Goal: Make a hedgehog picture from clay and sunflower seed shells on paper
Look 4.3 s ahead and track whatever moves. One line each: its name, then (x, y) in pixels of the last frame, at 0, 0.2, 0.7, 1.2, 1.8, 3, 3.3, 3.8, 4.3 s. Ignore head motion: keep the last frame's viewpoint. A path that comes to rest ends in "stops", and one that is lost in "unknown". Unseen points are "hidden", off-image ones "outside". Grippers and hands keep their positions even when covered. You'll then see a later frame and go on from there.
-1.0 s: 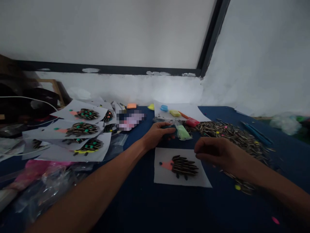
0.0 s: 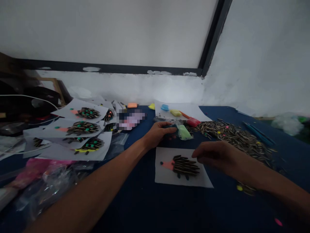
small dark clay piece: (196, 159) (195, 158) (193, 159) (192, 162) (192, 162) (190, 162) (190, 162) (190, 162) hidden

